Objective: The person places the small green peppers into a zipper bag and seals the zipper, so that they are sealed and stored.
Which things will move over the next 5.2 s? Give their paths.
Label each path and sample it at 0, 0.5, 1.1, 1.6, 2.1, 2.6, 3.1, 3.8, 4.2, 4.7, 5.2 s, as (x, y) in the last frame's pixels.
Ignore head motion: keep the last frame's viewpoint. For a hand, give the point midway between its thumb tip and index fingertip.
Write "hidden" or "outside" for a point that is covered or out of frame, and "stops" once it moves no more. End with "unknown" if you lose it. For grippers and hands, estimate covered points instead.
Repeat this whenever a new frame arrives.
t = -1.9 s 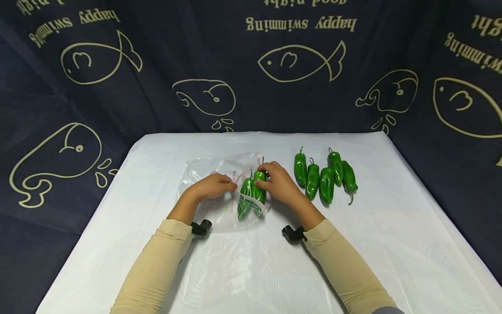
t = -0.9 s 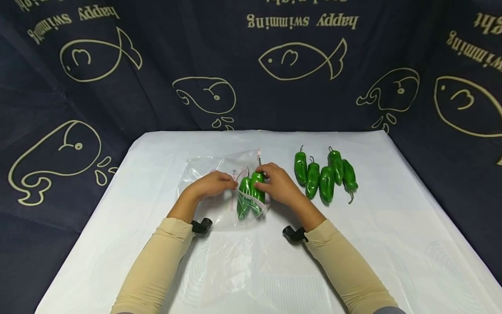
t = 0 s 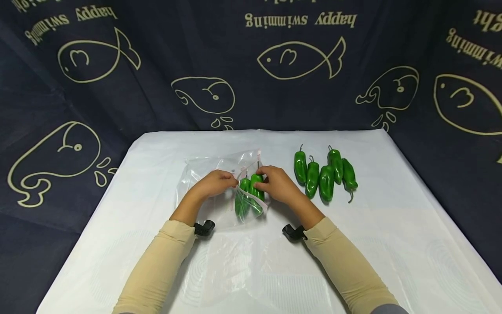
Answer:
right hand: (255, 181) (256, 179) (257, 180) (255, 183) (252, 187) (267, 177) (287, 168) (322, 160) (341, 163) (347, 165) (349, 170)

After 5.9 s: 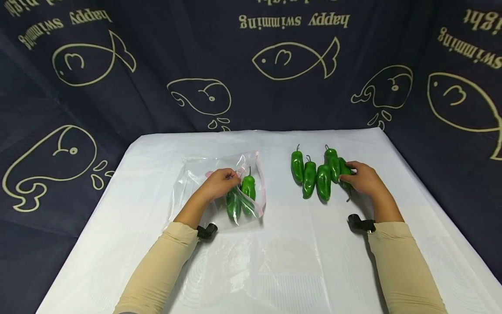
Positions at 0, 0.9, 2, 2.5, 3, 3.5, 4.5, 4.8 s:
small green pepper: (345, 174) (346, 174) (339, 167) (326, 166) (313, 167) (297, 170) (271, 178) (269, 179)
right hand: (346, 170) (348, 170) (341, 165) (329, 164) (314, 166) (297, 169) (269, 176) (266, 176)

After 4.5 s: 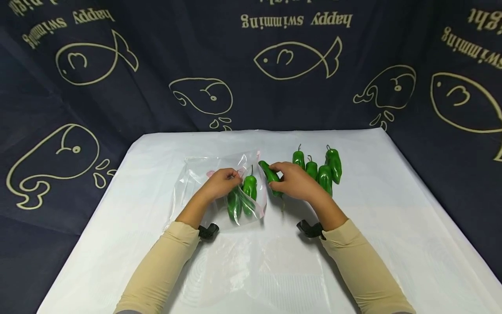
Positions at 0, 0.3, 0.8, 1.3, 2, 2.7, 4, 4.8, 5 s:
small green pepper: (272, 178) (270, 179) (265, 178) (261, 178) (256, 179) (255, 181) (250, 184) (246, 187) (246, 188)
right hand: (270, 176) (267, 176) (262, 174) (258, 173) (256, 176) (255, 180) (249, 183) (250, 182) (254, 178)

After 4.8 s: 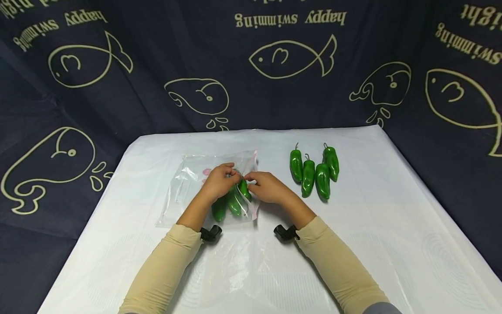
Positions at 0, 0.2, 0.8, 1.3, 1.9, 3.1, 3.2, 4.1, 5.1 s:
right hand: (247, 182) (251, 178) (269, 164) (291, 157) (311, 152) (329, 152) (330, 152) (332, 154) (332, 148)

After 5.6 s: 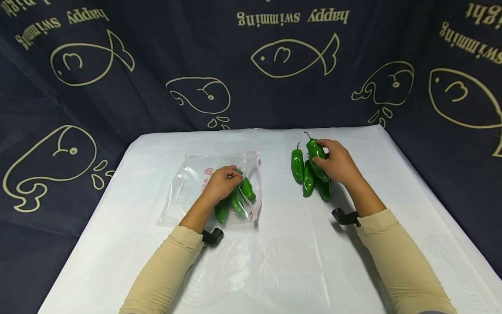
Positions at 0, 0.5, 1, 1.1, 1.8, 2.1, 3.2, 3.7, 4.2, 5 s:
small green pepper: (318, 160) (300, 166) (290, 172) (288, 173) (276, 185) (273, 187) (260, 187) (259, 188) (256, 188) (250, 190)
right hand: (318, 150) (298, 156) (286, 163) (284, 164) (271, 177) (268, 180) (256, 179) (258, 180) (257, 180) (251, 181)

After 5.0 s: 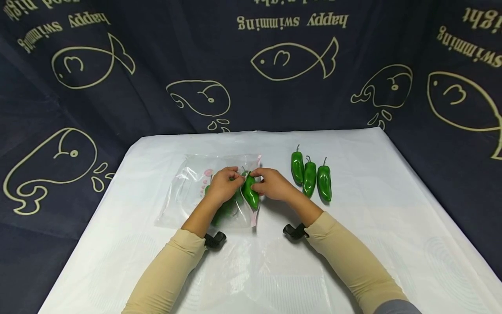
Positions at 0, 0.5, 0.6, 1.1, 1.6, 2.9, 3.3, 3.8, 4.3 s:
right hand: (250, 183) (245, 187) (246, 187) (260, 176) (289, 166) (325, 168) stops

